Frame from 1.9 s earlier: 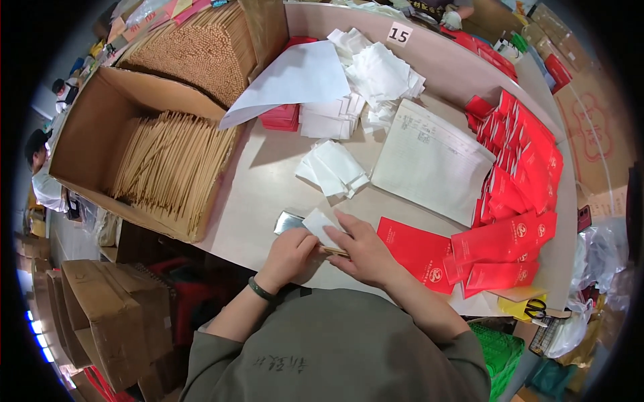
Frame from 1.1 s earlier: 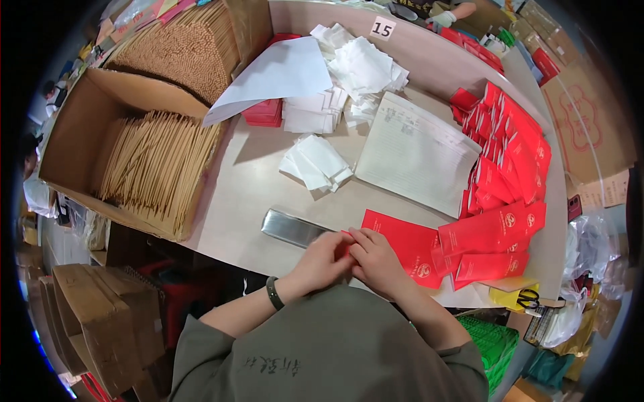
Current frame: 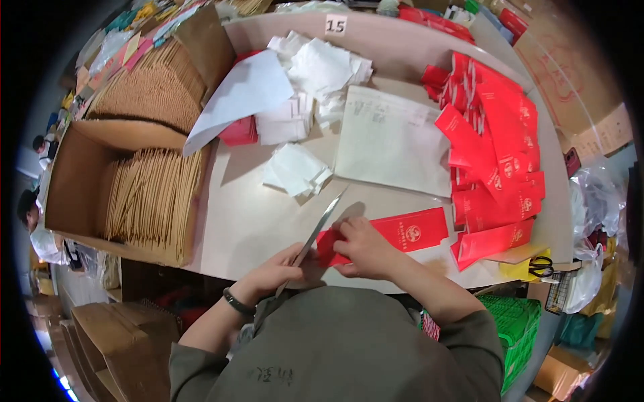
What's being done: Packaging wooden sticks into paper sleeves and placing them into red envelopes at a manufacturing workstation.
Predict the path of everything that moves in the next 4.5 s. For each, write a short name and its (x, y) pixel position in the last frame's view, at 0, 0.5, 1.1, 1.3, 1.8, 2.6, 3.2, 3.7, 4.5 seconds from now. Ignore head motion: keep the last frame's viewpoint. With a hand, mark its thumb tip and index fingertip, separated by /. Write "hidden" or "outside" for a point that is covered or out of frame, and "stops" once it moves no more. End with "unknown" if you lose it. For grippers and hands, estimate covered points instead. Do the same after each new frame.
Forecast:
metal scoop: (313, 237) (289, 260) (303, 247) stops
red paper envelope: (475, 151) (475, 151) (475, 151) (475, 151) (497, 178) hidden hidden hidden hidden
white paper sleeve: hidden hidden hidden hidden hidden (308, 168) (305, 244) (312, 245) (312, 245)
left hand: (306, 275)/(319, 255) (269, 291)/(258, 258) (333, 238)/(326, 200) (394, 170)/(383, 152) (477, 177)/(465, 159) (256, 240)/(246, 216) (170, 220)/(166, 217) (167, 219)/(162, 217) (251, 250)/(252, 246)
right hand: (343, 265)/(346, 250) (321, 252)/(331, 249) (487, 139)/(498, 128) (503, 162)/(502, 142) (503, 220)/(510, 161) (328, 171)/(332, 169) (333, 250)/(331, 246) (355, 259)/(355, 244) (348, 262)/(355, 246)

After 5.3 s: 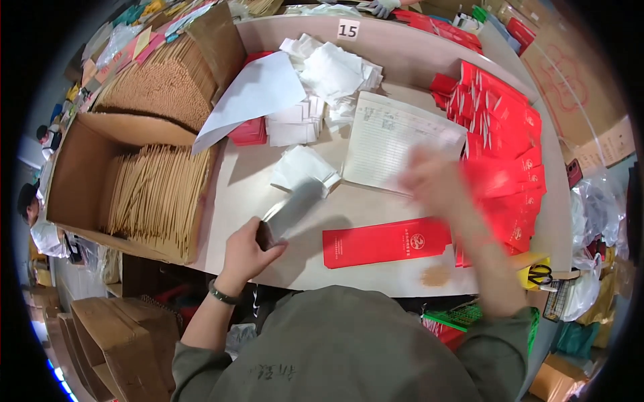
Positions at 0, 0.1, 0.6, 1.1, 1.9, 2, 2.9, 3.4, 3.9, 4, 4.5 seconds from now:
metal scoop: (290, 213) (280, 228) (310, 233) (300, 242) (292, 242) (292, 242) (292, 242) (294, 244) (335, 242) (313, 227) (305, 245)
red paper envelope: (478, 181) (502, 160) (509, 183) stops
red paper envelope: (387, 242) (387, 242) (398, 239) (397, 242) (395, 241) (395, 241) (394, 243) (402, 237) (502, 219) stops
pair of wooden chopsticks: hidden hidden hidden hidden (144, 173) (205, 195) (312, 238) hidden hidden hidden hidden
white paper sleeve: hidden hidden hidden hidden (302, 237) (302, 239) (324, 237) hidden hidden hidden hidden
left hand: (280, 254)/(268, 236) (286, 270)/(284, 253) (293, 262)/(284, 236) (295, 258)/(296, 222) (168, 217)/(168, 212) (204, 230)/(205, 225) (297, 236)/(294, 231) (289, 258)/(283, 231) (328, 271)/(324, 249) (305, 258)/(295, 236) (313, 265)/(313, 227)
right hand: (403, 192)/(408, 188) (424, 197)/(431, 183) (343, 245)/(356, 246) (338, 240)/(346, 242) (330, 239)/(334, 234) (335, 243)/(344, 236) (346, 259)/(350, 242) (340, 256)/(345, 246) (347, 257)/(356, 239) (345, 247)/(359, 243) (338, 242)/(347, 244)

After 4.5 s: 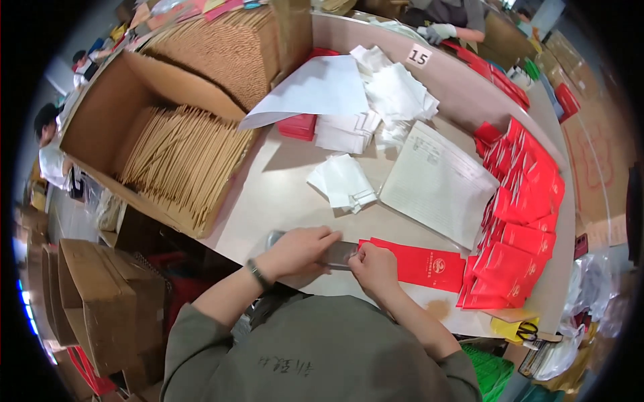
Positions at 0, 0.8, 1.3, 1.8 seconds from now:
red paper envelope: (415, 265) (405, 265) (406, 265) (403, 279)
left hand: (325, 272)/(334, 236) (186, 185)/(185, 181) (260, 242)/(259, 239) (339, 263)/(338, 243)
right hand: (354, 255)/(361, 259) (359, 209)/(361, 208) (350, 275)/(358, 263) (343, 275)/(347, 254)

